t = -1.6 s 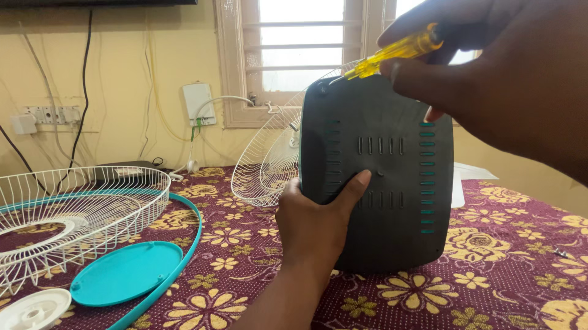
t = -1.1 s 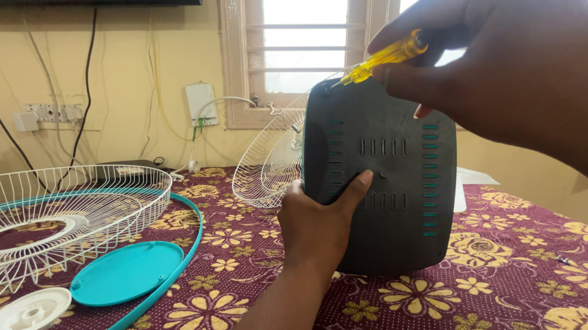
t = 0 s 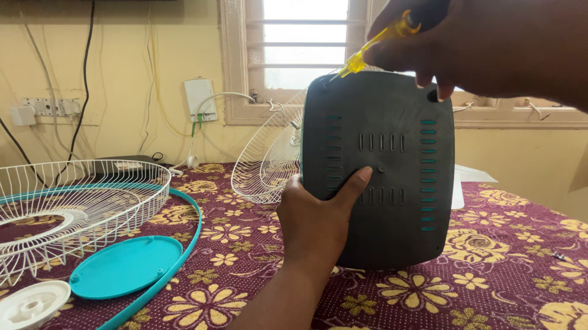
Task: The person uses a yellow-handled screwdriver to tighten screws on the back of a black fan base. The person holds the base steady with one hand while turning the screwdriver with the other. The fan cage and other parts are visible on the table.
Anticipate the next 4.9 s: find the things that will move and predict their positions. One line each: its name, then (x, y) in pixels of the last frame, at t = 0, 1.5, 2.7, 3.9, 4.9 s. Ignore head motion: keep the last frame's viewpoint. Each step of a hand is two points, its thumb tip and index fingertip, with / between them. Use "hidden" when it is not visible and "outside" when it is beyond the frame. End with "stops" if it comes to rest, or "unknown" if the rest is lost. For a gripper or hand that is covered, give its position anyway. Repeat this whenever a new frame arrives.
yellow-handled screwdriver: (366, 53) hidden (365, 74) (381, 53) (381, 48)
left hand: (369, 173)/(336, 183) (337, 96)/(326, 85) (339, 93)/(328, 92) stops
right hand: (372, 57)/(383, 56) (356, 88)/(409, 110) (362, 47)/(431, 110) (407, 64)/(406, 35) (398, 58)/(400, 30)

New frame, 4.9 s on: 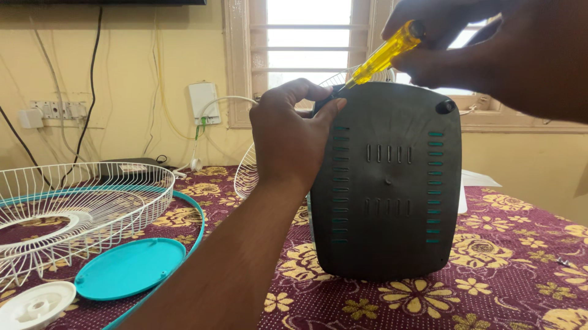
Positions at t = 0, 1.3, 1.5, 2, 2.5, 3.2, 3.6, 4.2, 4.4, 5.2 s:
yellow-handled screwdriver: (383, 56) (385, 65) (392, 65) (400, 43) (378, 65) (360, 78) (346, 81) (347, 70) (350, 68) (358, 50)
table fan with black base: (388, 182) (389, 181) (388, 181) (388, 181) (387, 182) (375, 182) (379, 181) (386, 182) stops
left hand: (342, 101)/(330, 98) (346, 98)/(331, 94) (344, 100)/(329, 97) (343, 100)/(330, 95) (342, 101)/(330, 94) (354, 89)/(338, 87) (356, 90)/(332, 74) (335, 88)/(336, 80) (348, 91)/(344, 72) (354, 83)/(351, 56)
right hand: (400, 66)/(402, 38) (423, 51)/(427, 94) (421, 42)/(436, 76) (419, 52)/(411, 45) (390, 57)/(415, 74) (369, 67)/(430, 108) (348, 66)/(365, 103) (342, 90)/(379, 84) (337, 84)/(368, 104) (353, 76)/(391, 73)

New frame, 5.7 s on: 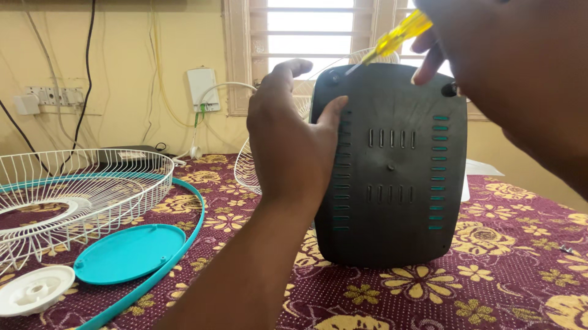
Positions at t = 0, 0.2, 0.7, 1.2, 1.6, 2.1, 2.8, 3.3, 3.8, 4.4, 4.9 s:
yellow-handled screwdriver: (395, 38) (394, 38) (392, 47) (388, 36) (387, 34) (384, 37) (381, 43) (374, 52) hidden hidden (562, 275)
table fan with black base: (390, 167) (389, 167) (392, 166) (390, 166) (390, 166) (389, 167) (390, 168) (390, 168) (390, 166) (406, 164) (406, 164)
screw with black rubber foot: (334, 78) (334, 78) (336, 76) (336, 75) (334, 75) (335, 77) (333, 77) (333, 77) (350, 80) stops
left hand: (343, 97)/(305, 65) (336, 97)/(306, 72) (341, 83)/(327, 66) (340, 81)/(328, 67) (341, 85)/(329, 70) (341, 84)/(329, 72) (336, 84)/(326, 74) (337, 83)/(328, 72) (343, 96)/(315, 62) (369, 209)/(279, 156) (509, 280)/(462, 231)
right hand: (412, 31)/(413, 68) (424, 46)/(414, 65) (417, 30)/(405, 67) (415, 21)/(416, 49) (399, 30)/(405, 48) (394, 30)/(401, 46) (391, 40)/(402, 62) (383, 36)/(393, 72) (427, 52)/(427, 80) (562, 204)/(543, 216) (567, 245)/(547, 249)

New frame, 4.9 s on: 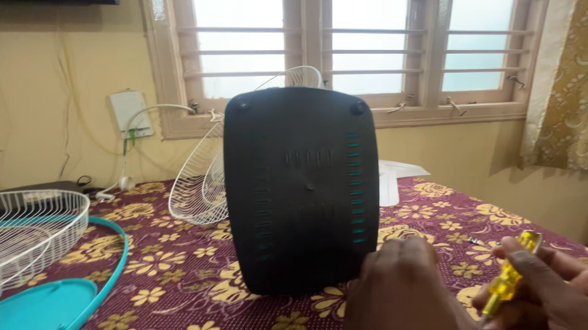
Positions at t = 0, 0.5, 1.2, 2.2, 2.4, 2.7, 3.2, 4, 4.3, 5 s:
yellow-handled screwdriver: (508, 278) (578, 258) (423, 215) (422, 225) (446, 218) (442, 223) (438, 221) (439, 213) (437, 211) (484, 220)
table fan with black base: (308, 187) (308, 187) (308, 187) (308, 187) (308, 187) (327, 208) (327, 209) (327, 191) (324, 192) (318, 204)
left hand: (450, 296)/(407, 248) (393, 267)/(394, 253) (389, 260)/(390, 252) (258, 190)/(184, 172) (285, 264)/(224, 223) (295, 293)/(284, 261) (300, 280)/(291, 253) (301, 256)/(284, 235) (306, 272)/(279, 231) (309, 268)/(283, 237)
right hand: (509, 248)/(494, 253) (507, 267)/(520, 305) (388, 223)/(407, 218) (396, 231)/(408, 231) (412, 225)/(434, 226) (407, 225)/(428, 226) (400, 225)/(420, 222) (418, 219)/(436, 210) (417, 218)/(434, 208) (446, 194)/(462, 194)

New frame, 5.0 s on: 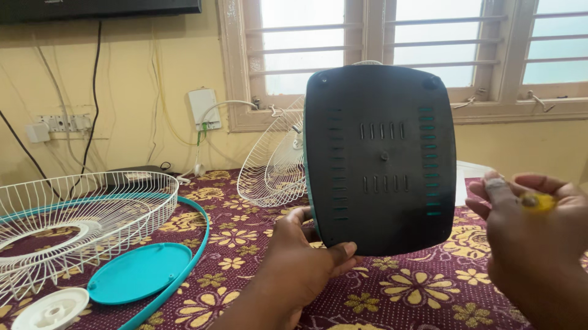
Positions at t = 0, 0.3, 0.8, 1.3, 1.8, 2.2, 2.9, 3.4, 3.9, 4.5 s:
yellow-handled screwdriver: (537, 202) (445, 268) (399, 262) (404, 277) (405, 279) (385, 272) (381, 278) (385, 281) (378, 271) (389, 258)
left hand: (352, 241)/(324, 214) (355, 246)/(327, 214) (360, 253)/(331, 222) (357, 253)/(328, 223) (357, 256)/(332, 224) (351, 255)/(334, 221) (343, 264)/(318, 225) (341, 259)/(321, 221) (339, 255)/(321, 223) (348, 250)/(332, 217)
right hand: (494, 175)/(512, 176) (385, 233)/(383, 225) (345, 252)/(344, 253) (355, 262)/(353, 258) (348, 256)/(349, 249) (344, 257)/(340, 251) (346, 265)/(344, 261) (344, 263)/(346, 259) (335, 256)/(344, 257) (349, 254)/(387, 250)

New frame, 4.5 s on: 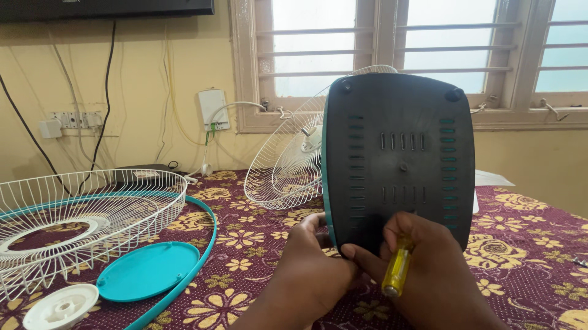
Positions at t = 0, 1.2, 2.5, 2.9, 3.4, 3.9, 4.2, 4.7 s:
yellow-handled screwdriver: (399, 266) (406, 268) (425, 291) (415, 288) (408, 291) (412, 294) (406, 291) (403, 284)
left hand: (359, 256)/(342, 222) (350, 251)/(344, 227) (350, 244)/(340, 225) stops
right hand: (359, 260)/(397, 258) (373, 258)/(415, 259) (408, 287)/(408, 276) (394, 287)/(398, 275) (385, 289)/(393, 279) (383, 284)/(389, 274) (380, 282)/(394, 259) (373, 274)/(392, 262)

